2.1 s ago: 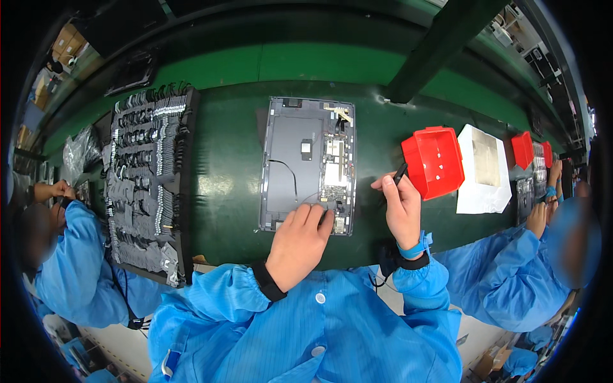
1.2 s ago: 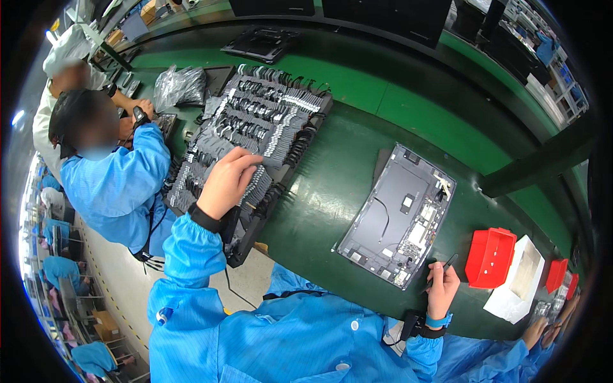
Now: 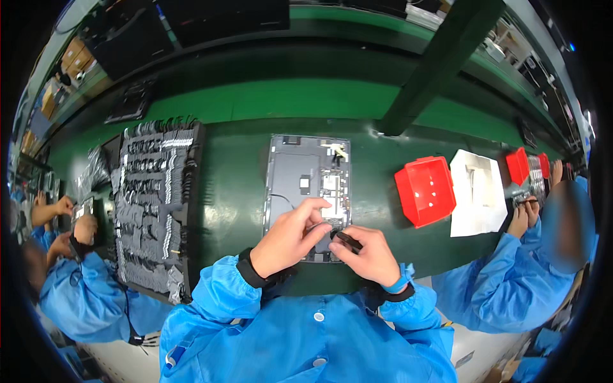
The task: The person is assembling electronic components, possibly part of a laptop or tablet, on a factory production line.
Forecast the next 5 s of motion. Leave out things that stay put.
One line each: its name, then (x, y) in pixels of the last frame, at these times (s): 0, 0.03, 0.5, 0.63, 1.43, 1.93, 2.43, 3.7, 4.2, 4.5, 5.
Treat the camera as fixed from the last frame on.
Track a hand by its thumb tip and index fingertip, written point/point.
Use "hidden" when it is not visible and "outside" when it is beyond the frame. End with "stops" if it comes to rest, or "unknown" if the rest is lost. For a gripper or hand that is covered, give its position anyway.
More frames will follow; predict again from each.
black tweezers: (348, 240) (348, 238) (376, 183) (358, 179) (340, 171) (386, 169) (374, 176) stops
small gray speaker module with wire: (323, 229) (324, 226) (319, 147) (328, 141) (336, 145) (331, 145) (326, 146) stops
left hand: (324, 229)/(328, 209) (326, 227)/(330, 206) (317, 152)/(321, 134) (327, 145)/(329, 130) (334, 150)/(336, 135) (329, 151)/(331, 142) (330, 179)/(334, 175) stops
right hand: (336, 245)/(338, 238) (335, 245)/(338, 238) (365, 181)/(368, 178) (352, 181)/(356, 177) (344, 182)/(350, 176) (375, 172)/(370, 174) (367, 175)/(364, 172) (365, 174)/(362, 172) (369, 175)/(368, 174) stops

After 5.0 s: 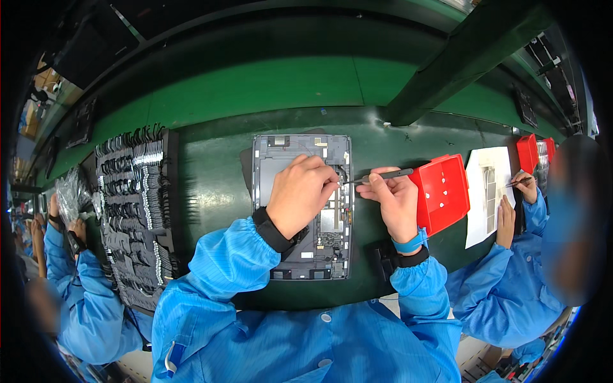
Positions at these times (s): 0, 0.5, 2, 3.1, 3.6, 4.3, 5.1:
open gray tablet chassis with circuit board: (303, 208) (303, 208) (303, 208) (303, 208) (303, 208) (299, 213) (252, 76)
black tweezers: (381, 176) (381, 176) (382, 177) (352, 183) (345, 182) (354, 185) (357, 212)
small gray speaker module with wire: (321, 143) (321, 143) (321, 143) (321, 143) (314, 140) (304, 136) (262, 35)
left hand: (333, 184)/(332, 180) (335, 184)/(337, 178) (329, 185)/(342, 178) (333, 186)/(342, 177) (333, 185)/(342, 176) (262, 222)/(248, 199) (218, 82)/(210, 77)
right hand: (372, 174)/(370, 172) (370, 175)/(370, 172) (370, 175)/(371, 173) (364, 190)/(357, 182) (361, 192)/(353, 180) (350, 188)/(349, 178) (349, 213)/(344, 207)

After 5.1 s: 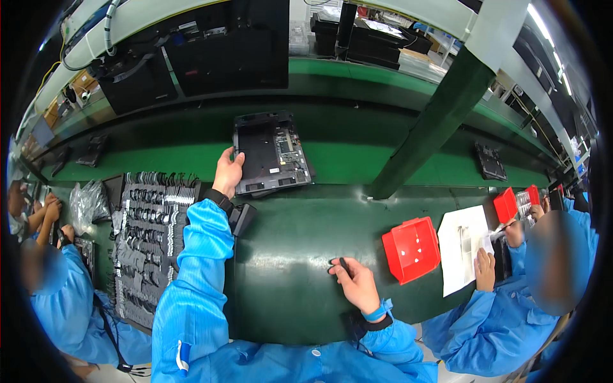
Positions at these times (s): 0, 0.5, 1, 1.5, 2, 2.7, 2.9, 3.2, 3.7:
open gray tablet chassis with circuit board: (271, 153) (257, 137) (254, 119) stops
black tweezers: (345, 267) (336, 266) (324, 235) (324, 217) (324, 220) (330, 214) (324, 223) (310, 217) (314, 211)
left hand: (243, 152)/(236, 147) (251, 149)/(235, 153) (301, 202)/(306, 202) (314, 228)/(317, 226) (316, 233)/(316, 232) (319, 233)/(315, 230) (325, 237)/(317, 224) (307, 224)/(305, 214) (307, 218)/(308, 211)
right hand: (338, 267)/(334, 263) (330, 265)/(327, 260) (333, 210)/(320, 217) (316, 206)/(315, 214) (314, 213)/(314, 220) (325, 211)/(318, 218) (330, 210)/(319, 213) (314, 218)/(313, 214) (312, 220)/(314, 216)

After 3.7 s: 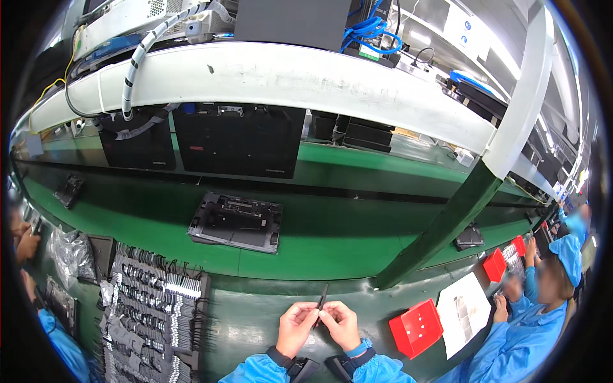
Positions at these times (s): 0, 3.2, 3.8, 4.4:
black tweezers: (321, 304) hidden (344, 296) (337, 305)

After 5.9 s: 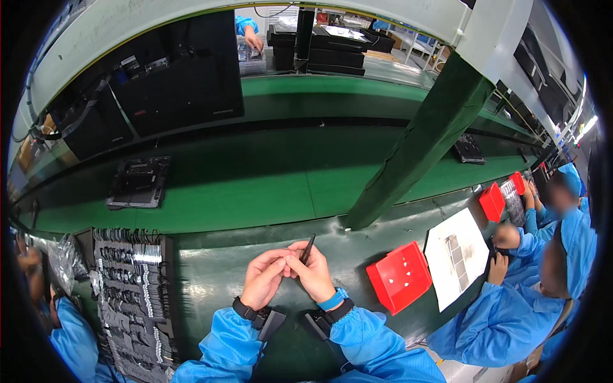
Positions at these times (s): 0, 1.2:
left hand: (282, 261)/(289, 252) (265, 262)/(268, 261)
right hand: (288, 257)/(288, 247) (272, 263)/(279, 251)

